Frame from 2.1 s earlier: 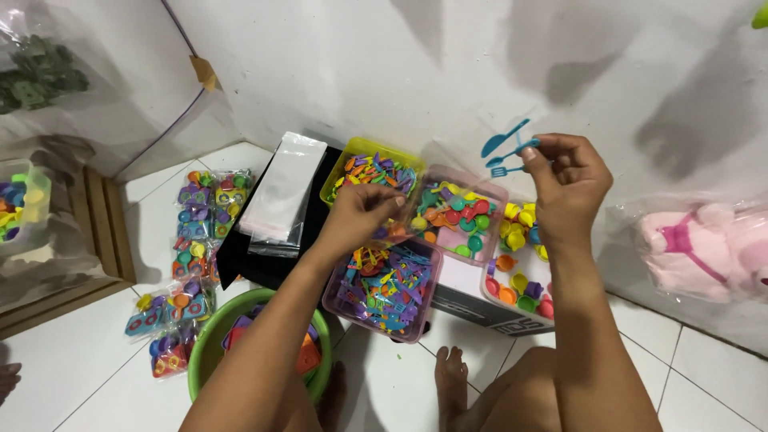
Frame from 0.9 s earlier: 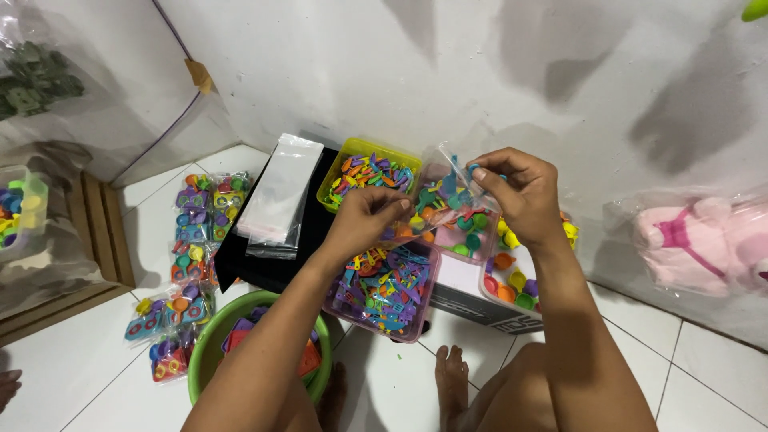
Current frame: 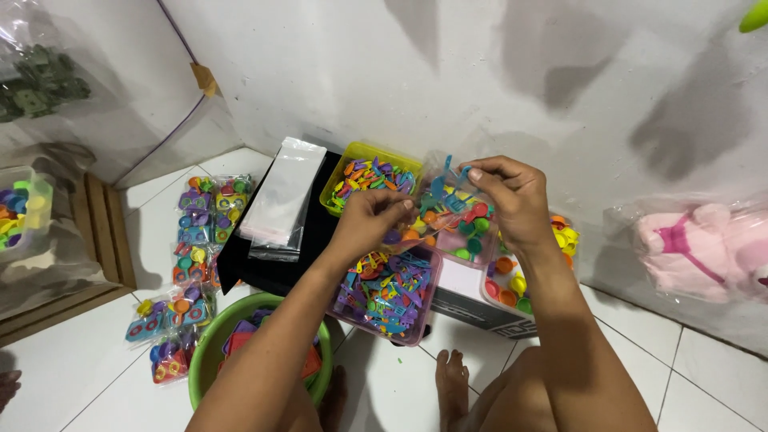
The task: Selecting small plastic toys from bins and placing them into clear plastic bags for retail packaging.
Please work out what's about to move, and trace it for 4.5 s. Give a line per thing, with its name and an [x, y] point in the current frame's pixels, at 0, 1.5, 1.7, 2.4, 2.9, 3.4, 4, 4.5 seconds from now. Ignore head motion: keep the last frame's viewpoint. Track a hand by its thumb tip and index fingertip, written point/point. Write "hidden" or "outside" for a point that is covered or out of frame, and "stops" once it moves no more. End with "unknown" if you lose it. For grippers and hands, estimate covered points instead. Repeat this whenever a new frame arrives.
clear plastic bag with toy stove and pots: [437, 203] [422, 192] [426, 194] [443, 194] stops
blue toy utensil set: [445, 187] [426, 182] [431, 180] [438, 198] [441, 193] [431, 190] stops
left hand: [408, 206]/[413, 202] [401, 176]/[406, 170] [411, 186]/[407, 168] [428, 241]/[428, 223] [425, 240]/[429, 215] [427, 238]/[431, 210] [433, 240]/[434, 201] [433, 239]/[428, 212]
right hand: [470, 174]/[467, 167] [441, 191]/[448, 184] [443, 187]/[451, 182] [453, 199]/[456, 172] [450, 196]/[460, 186] [440, 198]/[449, 180] [451, 188]/[461, 165] [442, 194]/[461, 169]

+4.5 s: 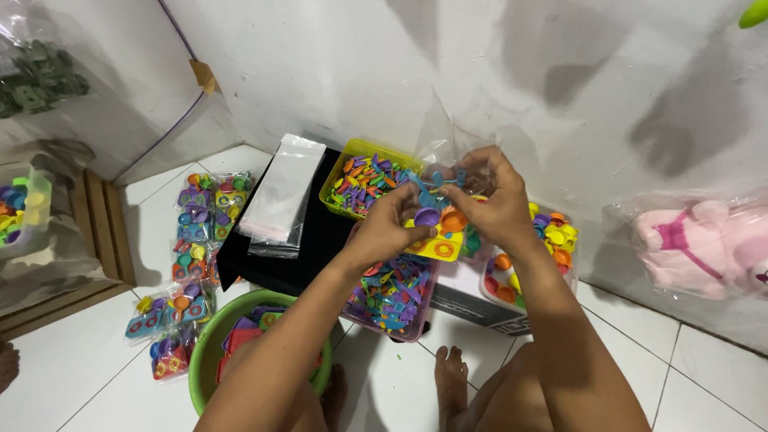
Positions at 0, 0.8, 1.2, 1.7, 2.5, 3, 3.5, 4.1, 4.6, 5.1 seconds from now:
clear plastic bag with toy stove and pots: [440, 194] [445, 198] [453, 187] [455, 188] [454, 187] [442, 203] [434, 208] [444, 192] [420, 216] [411, 200]
left hand: [433, 236]/[428, 209] [432, 237]/[423, 215] [431, 242]/[430, 211] [423, 235]/[433, 210] [421, 239]/[433, 221] [422, 237]/[429, 221] [426, 239]/[431, 221] [422, 236]/[434, 212] [411, 208]/[407, 188] [399, 185]/[399, 173]
right hand: [443, 191]/[462, 166] [456, 184]/[463, 175] [475, 165]/[478, 160] [456, 179]/[460, 175] [441, 192]/[447, 177] [448, 189]/[460, 189] [445, 193]/[452, 194] [467, 172]/[474, 155] [452, 201]/[453, 184] [434, 182]/[432, 186]

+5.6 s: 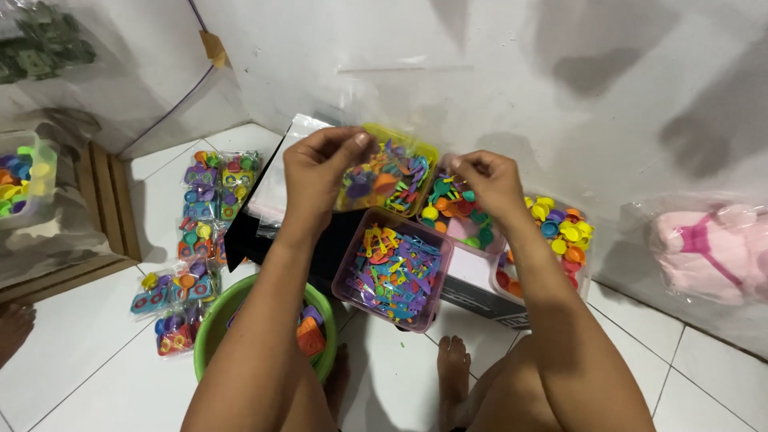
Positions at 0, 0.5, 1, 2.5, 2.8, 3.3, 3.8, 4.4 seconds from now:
clear plastic bag with toy stove and pots: [382, 154] [367, 152] [362, 151] [432, 183] [433, 181] [423, 177] [435, 167] [437, 174]
pair of small yellow toy pieces: hidden hidden hidden [464, 150] [445, 181] [432, 171] [435, 156] [441, 157]
left hand: [368, 139]/[363, 130] [349, 136]/[345, 120] [341, 140]/[342, 131] [423, 178]/[421, 164] [422, 173]/[420, 158] [408, 161]/[406, 147] [424, 197]/[421, 164] [428, 195]/[423, 166]
right hand: [454, 163]/[456, 163] [398, 200]/[393, 200] [403, 195]/[401, 196] [479, 138]/[473, 146] [481, 137]/[486, 120] [445, 171]/[448, 157] [444, 153]/[456, 147] [457, 157]/[464, 148]

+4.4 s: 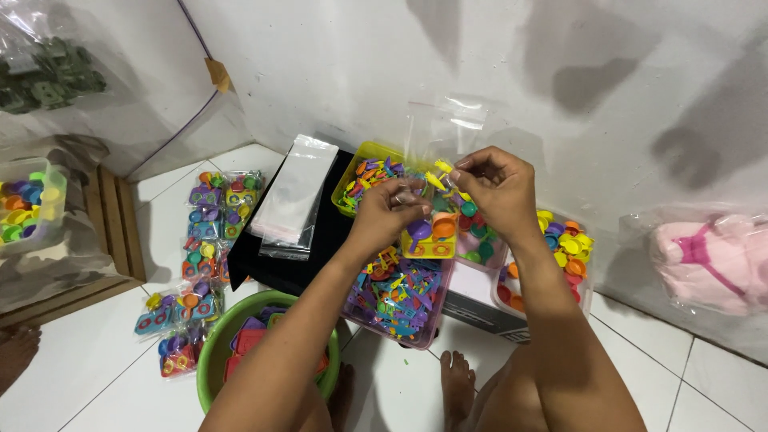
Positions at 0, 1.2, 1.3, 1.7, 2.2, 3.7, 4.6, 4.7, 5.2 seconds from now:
pair of small yellow toy pieces: [439, 175] [438, 193] [437, 188] [433, 192] [427, 188] stops
left hand: [427, 212]/[422, 184] [441, 227]/[438, 204] [435, 223]/[434, 204] [436, 220]/[434, 209] [441, 219]/[434, 198] [442, 211]/[432, 191] [427, 196]/[428, 196] [443, 208]/[432, 192] [446, 227]/[437, 211]
right hand: [454, 175]/[461, 166] [445, 190]/[455, 181] [445, 184]/[458, 176] [447, 194]/[453, 182] [441, 188]/[447, 177] [439, 193]/[439, 182] [451, 194]/[454, 185] stops

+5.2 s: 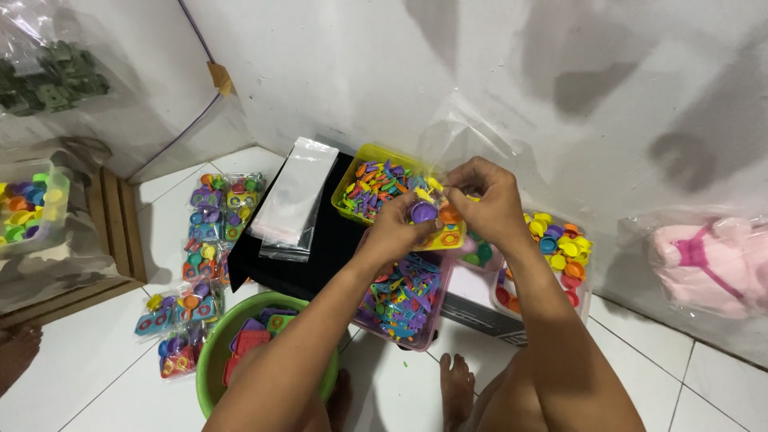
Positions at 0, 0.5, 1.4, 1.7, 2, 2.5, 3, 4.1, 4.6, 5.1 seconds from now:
left hand: [445, 231]/[436, 214] [442, 232]/[438, 212] [444, 216]/[446, 202] [442, 214]/[441, 202] [431, 202]/[433, 207] [440, 200]/[434, 210] [447, 223]/[436, 204] [444, 222]/[435, 199] [444, 223]/[434, 205] [420, 215]/[423, 203]
right hand: [450, 194]/[451, 185] [454, 189]/[456, 178] [448, 183]/[454, 173] [443, 190]/[447, 177] [449, 190]/[447, 184] [451, 191]/[453, 181] [448, 187]/[458, 181] [444, 196]/[452, 186] [475, 164]/[474, 164] [480, 159]/[481, 158]

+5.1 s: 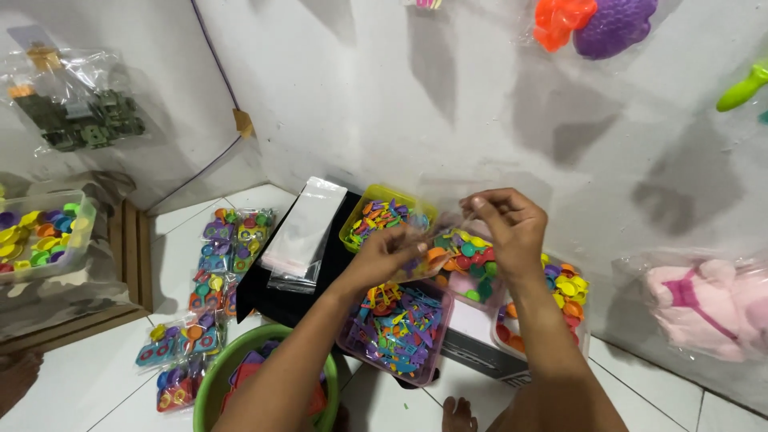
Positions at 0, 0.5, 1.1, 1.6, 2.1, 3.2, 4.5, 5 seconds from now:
clear plastic bag with toy stove and pots: [432, 238] [417, 223] [348, 196] [321, 194] [316, 194] [341, 201] [406, 234] [412, 234]
pair of small purple toy pieces: hidden hidden hidden hidden hidden [415, 191] [479, 187] [465, 192]
left hand: [421, 250]/[424, 239] [404, 219]/[406, 206] [332, 187]/[332, 180] [299, 184]/[302, 179] [296, 186]/[299, 181] [324, 191]/[327, 186] [394, 227]/[397, 224] [404, 233]/[406, 229]
right hand: [475, 200]/[476, 199] [458, 193]/[458, 192] [412, 231]/[418, 228] [402, 242]/[401, 237] [379, 253]/[373, 244] [424, 193]/[426, 181] [486, 191]/[500, 180] [483, 192]/[482, 186]

